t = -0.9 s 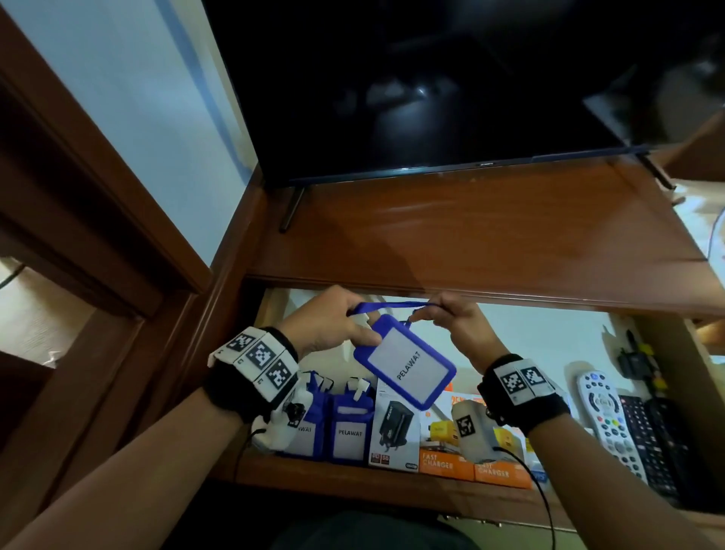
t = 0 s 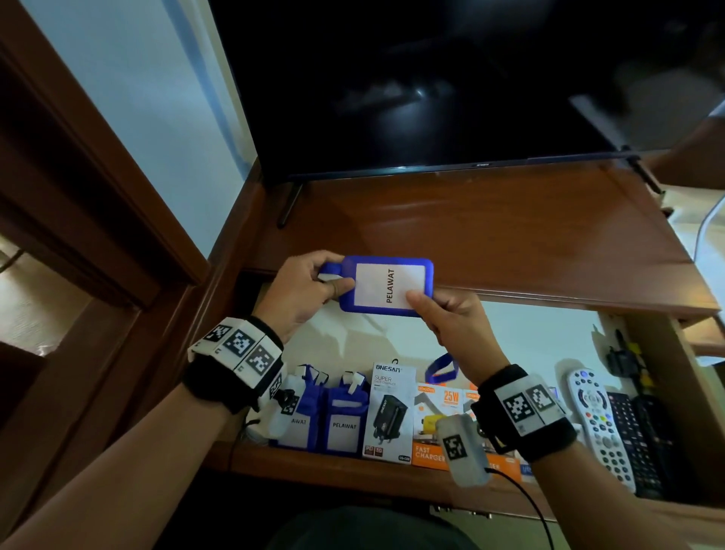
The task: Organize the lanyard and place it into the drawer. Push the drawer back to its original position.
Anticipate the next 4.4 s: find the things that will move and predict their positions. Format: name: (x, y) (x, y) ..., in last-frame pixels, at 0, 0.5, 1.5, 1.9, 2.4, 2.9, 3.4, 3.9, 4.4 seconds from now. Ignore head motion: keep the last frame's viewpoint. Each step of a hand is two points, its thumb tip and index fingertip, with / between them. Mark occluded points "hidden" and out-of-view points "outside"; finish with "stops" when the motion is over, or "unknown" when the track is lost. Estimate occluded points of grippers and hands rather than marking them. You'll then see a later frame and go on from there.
blue PELAWAT badge holder with lanyard: (386, 286) (367, 289) (358, 344) (360, 269) (354, 353) (381, 321) (399, 348) (350, 417) (359, 422)
left hand: (352, 282)/(355, 262) (349, 290)/(346, 285) (342, 333)/(349, 318) (340, 284)/(342, 274) (341, 344)/(345, 336) (351, 318)/(361, 301) (369, 342)/(379, 331) (349, 392)/(347, 393) (362, 401)/(367, 378)
right hand: (413, 293)/(435, 326) (398, 293)/(423, 329) (371, 310)/(381, 329) (362, 302)/(364, 329) (359, 332)/(371, 352) (373, 324)/(368, 330) (391, 362)/(383, 378) (493, 459)/(500, 473) (476, 491)/(492, 481)

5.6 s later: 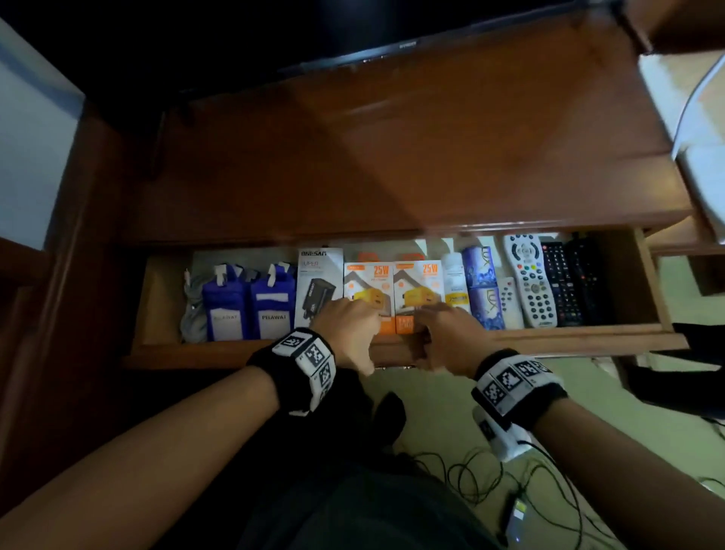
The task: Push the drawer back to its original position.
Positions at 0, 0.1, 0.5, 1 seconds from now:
wooden drawer with white bottom: (399, 301) (393, 279) (383, 241) (390, 245)
left hand: (372, 370)/(361, 343) (372, 337)/(373, 293) (363, 248)/(358, 180) (371, 193)/(354, 185)
right hand: (421, 355)/(418, 337) (420, 321)/(422, 295) (403, 252)/(423, 174) (415, 226)/(420, 182)

